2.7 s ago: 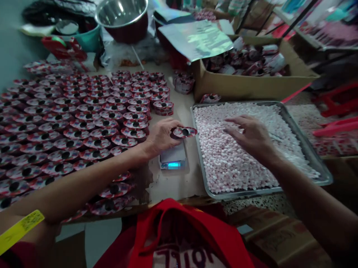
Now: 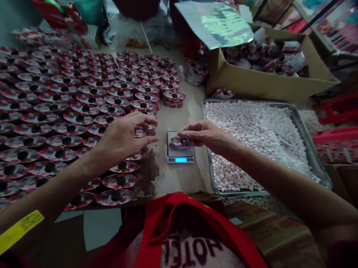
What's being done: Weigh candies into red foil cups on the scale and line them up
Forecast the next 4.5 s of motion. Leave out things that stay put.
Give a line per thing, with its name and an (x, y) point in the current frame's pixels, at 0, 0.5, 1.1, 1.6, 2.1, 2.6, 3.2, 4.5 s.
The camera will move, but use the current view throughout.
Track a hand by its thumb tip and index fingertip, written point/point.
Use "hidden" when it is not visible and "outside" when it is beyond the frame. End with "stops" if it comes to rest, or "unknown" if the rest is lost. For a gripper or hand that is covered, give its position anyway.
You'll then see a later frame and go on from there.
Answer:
red foil cup: (181, 141) (179, 143) (178, 143) (178, 143) (178, 143) (178, 143) (184, 141) (170, 104)
left hand: (160, 137)/(159, 125) (163, 135)/(160, 125) (165, 134)/(163, 127) (164, 136)/(165, 127) (165, 138)/(167, 127) (169, 138)/(169, 127) (177, 150)/(181, 130) (160, 97)/(161, 92)
right hand: (178, 134)/(179, 138) (176, 140)/(177, 136) (190, 126)/(189, 121) (183, 144)/(182, 143) (186, 144)/(181, 141) (179, 142)/(178, 141) (245, 123)/(241, 125) (195, 78)/(194, 80)

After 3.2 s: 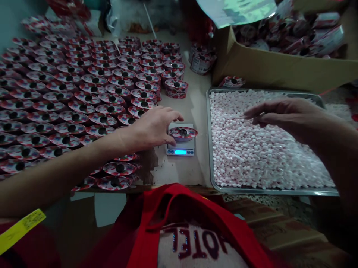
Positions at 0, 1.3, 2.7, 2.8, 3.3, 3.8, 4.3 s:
red foil cup: (182, 133) (171, 94) stops
red foil cup: hidden (202, 60) (181, 132) (181, 132) (183, 133) (249, 110) (193, 119)
left hand: (176, 142)/(181, 122) (159, 86)/(161, 81) (165, 120)/(169, 112) (163, 124)/(168, 115) (180, 138)/(184, 128) (236, 115)/(241, 112) (197, 129)/(194, 119)
right hand: (253, 115)/(247, 117) (200, 65)/(199, 67) (189, 124)/(197, 122) (189, 123)/(197, 121) (207, 118)/(208, 118) (249, 112)/(248, 107) (229, 133)/(233, 118)

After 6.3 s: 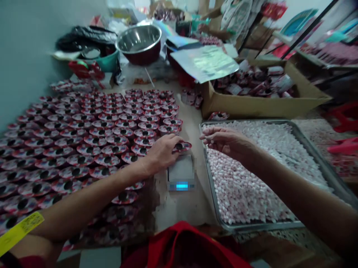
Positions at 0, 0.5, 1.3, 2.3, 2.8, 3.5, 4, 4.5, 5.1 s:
red foil cup: (181, 147) (165, 140) stops
red foil cup: hidden (184, 98) (176, 170) (181, 169) (181, 169) (181, 169) (184, 168) (185, 169) (180, 169)
left hand: (181, 153)/(183, 146) (157, 137)/(160, 133) (151, 153)/(151, 146) (186, 130)/(185, 126) (165, 157)/(171, 145) (152, 160)/(159, 154) (185, 167)/(190, 161) (185, 171)/(186, 169) (158, 149)/(162, 152)
right hand: (207, 141)/(205, 135) (187, 99)/(187, 98) (186, 173)/(183, 176) (230, 154)/(230, 154) (191, 167)/(185, 169) (186, 150)/(180, 151) (200, 160)/(200, 156) (192, 159)/(197, 154) (192, 128)/(191, 121)

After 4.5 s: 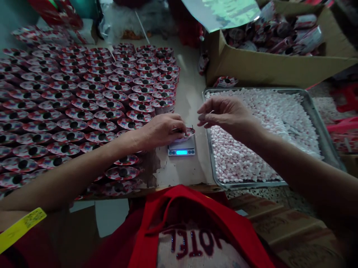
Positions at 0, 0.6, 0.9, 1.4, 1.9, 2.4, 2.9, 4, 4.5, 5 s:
red foil cup: (184, 134) (179, 134) (179, 134) (179, 134) (181, 135) (163, 177) (185, 166) (174, 106) (171, 115) (170, 114)
red foil cup: (203, 63) (203, 63) (197, 51) (200, 65) (199, 95) (182, 137) (183, 138) (183, 138) (183, 138) (163, 141)
left hand: (184, 135)/(186, 134) (155, 109)/(159, 112) (139, 103)/(147, 105) (142, 125)/(151, 122) (178, 143)/(180, 126) (164, 181)/(169, 169) (185, 172)/(191, 160) (173, 112)/(173, 101) (171, 121)/(171, 115) (164, 143)/(166, 137)
right hand: (194, 119)/(199, 115) (194, 92)/(193, 83) (187, 62)/(190, 48) (195, 70)/(195, 63) (202, 98)/(197, 80) (184, 139)/(180, 128) (237, 131)/(234, 136) (212, 107)/(211, 108) (221, 126)/(218, 125) (225, 122)/(222, 121)

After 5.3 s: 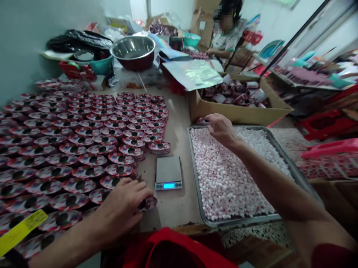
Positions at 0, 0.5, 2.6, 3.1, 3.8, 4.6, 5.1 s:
red foil cup: (147, 203) (143, 202) (138, 201) (133, 200) (142, 202) stops
red foil cup: (204, 121) (202, 118) (171, 162) (171, 162) (166, 164) (169, 163) (169, 163)
small pink cap: hidden hidden hidden (136, 192) (141, 201) stops
left hand: (136, 208)/(151, 201) (134, 211)/(153, 199) (121, 193)/(125, 183) (134, 210)/(134, 191) (101, 200)/(101, 193) (132, 185)/(138, 179) (119, 186)/(126, 177)
right hand: (209, 124)/(205, 120) (206, 119)/(205, 119) (182, 122)/(179, 120) (138, 199)/(138, 200) (168, 166)/(170, 162) (190, 157)/(186, 157) (176, 161)/(163, 155)

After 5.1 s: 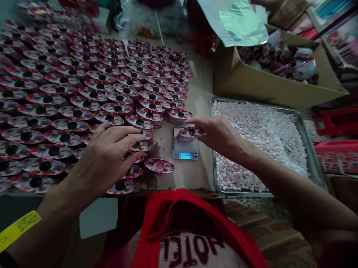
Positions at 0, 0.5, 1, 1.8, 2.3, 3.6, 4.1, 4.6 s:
red foil cup: (189, 134) (190, 133) (190, 133) (190, 133) (191, 135) (220, 118) (211, 122) (200, 128)
small digital scale: (186, 145) (186, 145) (186, 145) (186, 145) (186, 145) (185, 144) (185, 145) (191, 154)
left hand: (142, 149)/(148, 141) (145, 156)/(150, 150) (157, 182)/(160, 172) (147, 157)/(150, 151) (154, 149)/(161, 145) (170, 152)/(177, 135) (172, 153)/(181, 133) unknown
right hand: (198, 133)/(184, 125) (214, 130)/(209, 131) (205, 144)/(199, 123) (207, 129)/(205, 130) (194, 139)/(186, 131) (222, 124)/(219, 114) unknown

